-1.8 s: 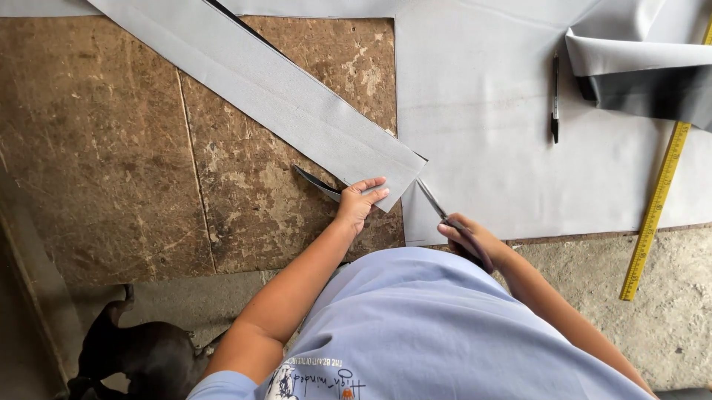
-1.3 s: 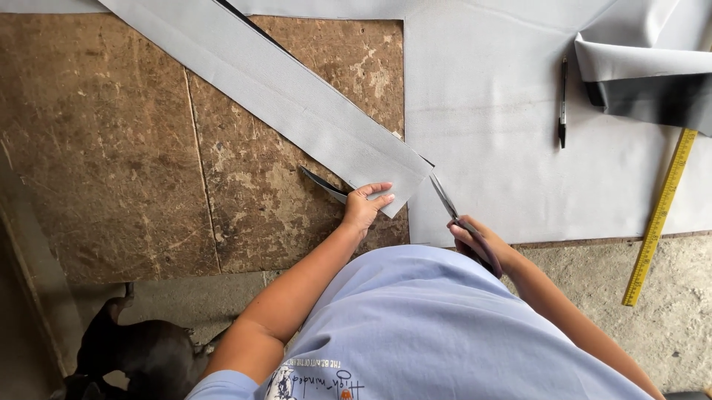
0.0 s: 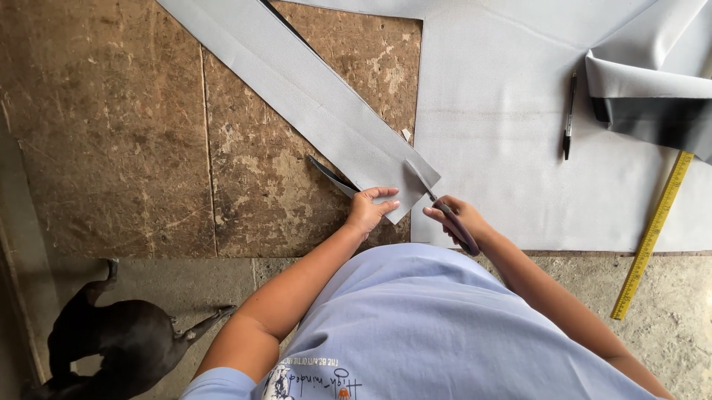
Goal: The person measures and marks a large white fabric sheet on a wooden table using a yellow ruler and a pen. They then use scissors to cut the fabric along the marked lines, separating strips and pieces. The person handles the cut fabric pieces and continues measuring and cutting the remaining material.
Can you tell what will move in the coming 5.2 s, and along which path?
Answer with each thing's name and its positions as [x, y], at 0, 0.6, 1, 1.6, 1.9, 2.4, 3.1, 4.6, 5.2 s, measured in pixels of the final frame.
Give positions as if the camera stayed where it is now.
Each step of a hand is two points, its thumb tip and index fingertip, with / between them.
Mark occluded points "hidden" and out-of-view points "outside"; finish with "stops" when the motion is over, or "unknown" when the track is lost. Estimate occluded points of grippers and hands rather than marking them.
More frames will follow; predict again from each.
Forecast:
scissors with maroon handles: [439, 206] [433, 203] [424, 197] [418, 189] [413, 180] [409, 173] [444, 176] [397, 157] [438, 122]
long folded white fabric strip: [303, 94] [308, 98] [306, 101] [305, 98] [300, 94] [291, 82] [297, 95] [296, 96] [287, 83]
tapered white fabric scrap: hidden hidden hidden hidden [438, 172] [438, 172] [426, 163] hidden [429, 165]
left hand: [402, 204]/[399, 189] [403, 210]/[399, 194] [404, 212]/[400, 197] [405, 219]/[402, 203] [406, 221]/[403, 205] [407, 222]/[403, 208] [380, 198]/[379, 182] [385, 210]/[382, 196] [358, 223]/[377, 199]
right hand: [425, 210]/[432, 214] [419, 205]/[429, 214] [408, 196]/[425, 206] [398, 186]/[414, 189] [394, 178]/[408, 180] [388, 172]/[403, 174] [431, 178]/[437, 189] [382, 161]/[396, 164] [445, 141]/[462, 118]

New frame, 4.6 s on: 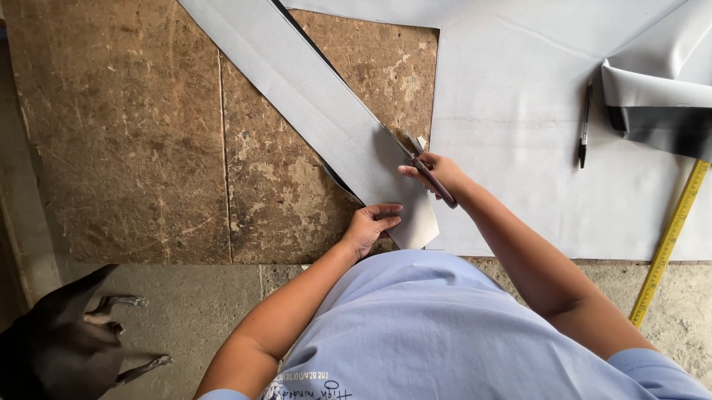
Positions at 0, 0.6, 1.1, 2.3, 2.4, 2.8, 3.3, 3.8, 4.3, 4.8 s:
scissors with maroon handles: [421, 167] [457, 131] [468, 124] stops
long folded white fabric strip: [314, 104] [305, 92] [351, 88] [410, 97] [394, 89] [410, 133] [510, 291] hidden hidden hidden
black and white fabric piece: [662, 106] [662, 106] [662, 106] [495, 179] [516, 159] [595, 133] [646, 183] [666, 112] outside [534, 160]
left hand: [401, 218]/[398, 203] [374, 230]/[393, 206] [422, 182]/[426, 180] [551, 174]/[543, 153] [546, 182]/[540, 161] outside/[665, 3] outside unknown
right hand: [400, 169]/[413, 172] [463, 149]/[480, 126] [576, 154]/[602, 140] [652, 249]/[685, 211] [649, 270]/[679, 232] [711, 303]/outside outside outside [661, 219]/[711, 176] outside

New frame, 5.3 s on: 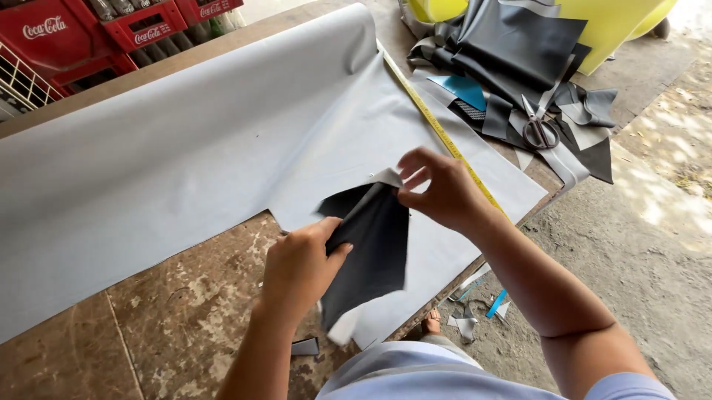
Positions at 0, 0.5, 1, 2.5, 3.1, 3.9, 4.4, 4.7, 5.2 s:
scissors with maroon handles: [313, 243] [313, 243] [313, 243] [313, 243] [313, 243] [328, 254] [326, 254] [317, 247] [388, 273]
black and white fabric piece: [367, 244] [451, 190] [486, 91] hidden hidden hidden hidden hidden hidden
black pen: [387, 191] [387, 191] [387, 191] [459, 148] [390, 200] [352, 251] hidden hidden hidden
long yellow ruler: [456, 156] [456, 156] [456, 156] [454, 140] [348, 178] [332, 223] [329, 239] [324, 237] [399, 280]
large white fabric sheet on a roll: [267, 144] [267, 144] [267, 144] [292, 163] [277, 157] [259, 180] [276, 165] [273, 156] [283, 162]
left hand: [348, 249]/[342, 226] [432, 201]/[426, 185] [442, 174]/[446, 152] [415, 252]/[411, 260] [415, 283]/[419, 285] [176, 246]/[174, 255] [209, 243]/[211, 233] [210, 240]/[204, 223] [193, 232]/[196, 225]
right hand: [394, 195]/[396, 176] [484, 140]/[474, 137] [498, 83]/[490, 77] [458, 160]/[466, 153] [390, 220]/[403, 210] [353, 276]/[365, 261] [349, 276]/[359, 259] [342, 268]/[348, 254] [400, 301]/[413, 291]

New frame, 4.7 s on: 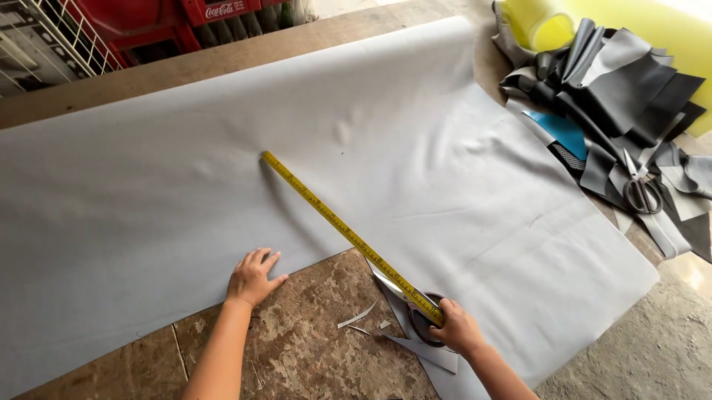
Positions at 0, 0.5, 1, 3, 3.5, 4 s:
scissors with maroon handles: [414, 308] [500, 358] [558, 378] [671, 366] outside outside
long yellow ruler: [406, 287] [488, 352] [570, 340] [670, 276] [694, 320] outside
large white fabric sheet on a roll: [339, 172] [351, 180] [346, 181] [353, 194] [410, 307] [406, 318]
left hand: [284, 273]/[278, 251] [263, 258]/[267, 251] [189, 303]/[197, 301] [134, 336]/[132, 341] outside outside
right hand: [430, 331]/[437, 314] [499, 385]/[510, 372] [549, 376]/[556, 372] [657, 372]/[669, 344] unknown

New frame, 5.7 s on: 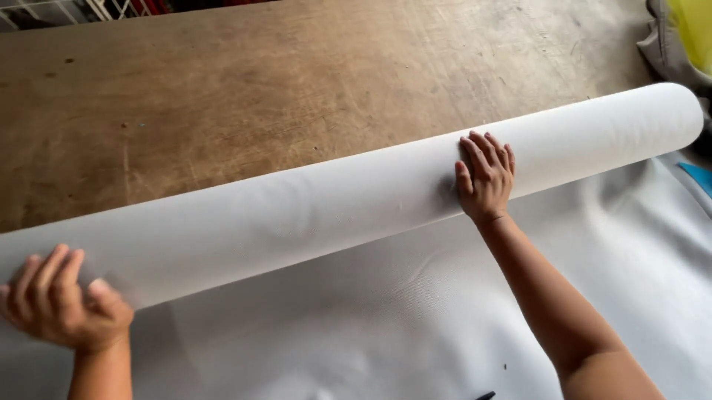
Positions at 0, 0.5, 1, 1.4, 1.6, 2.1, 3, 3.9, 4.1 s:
large white fabric sheet on a roll: [367, 278] [348, 264] [331, 225] [337, 272] [340, 321] [420, 368] outside outside outside
right hand: [460, 159]/[463, 137] [441, 168]/[440, 141] [420, 105]/[415, 87] [413, 164]/[422, 130] [511, 330]/[515, 312] outside outside outside outside

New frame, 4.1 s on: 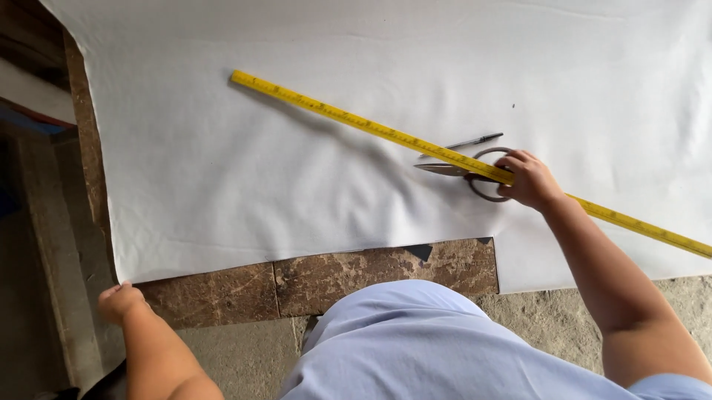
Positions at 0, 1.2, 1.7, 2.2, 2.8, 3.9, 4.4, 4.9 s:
scissors with maroon handles: [475, 174] [557, 143] stops
black pen: [467, 143] [467, 143] [467, 143] [467, 143] [467, 143] [554, 151] [526, 196] [487, 216]
long yellow ruler: [473, 166] [374, 193] [374, 193] [379, 201] [375, 215] [369, 210] [373, 206] [380, 212]
large white fabric sheet on a roll: [400, 111] [369, 118] [379, 117] stops
tapered black and white fabric scrap: [421, 252] [438, 242] [519, 334] [514, 303] stops
left hand: [124, 283]/[120, 283] [137, 246]/[127, 247] [132, 244]/[124, 244] [131, 244]/[125, 225] [134, 237]/[128, 228] [128, 231]/[117, 225] stops
right hand: [500, 189]/[496, 165] [409, 249]/[423, 237] [509, 363]/[530, 363] [441, 203]/[437, 191] [421, 215]/[422, 202] [539, 145]/[546, 143] [498, 176]/[497, 175] [473, 212]/[471, 196]

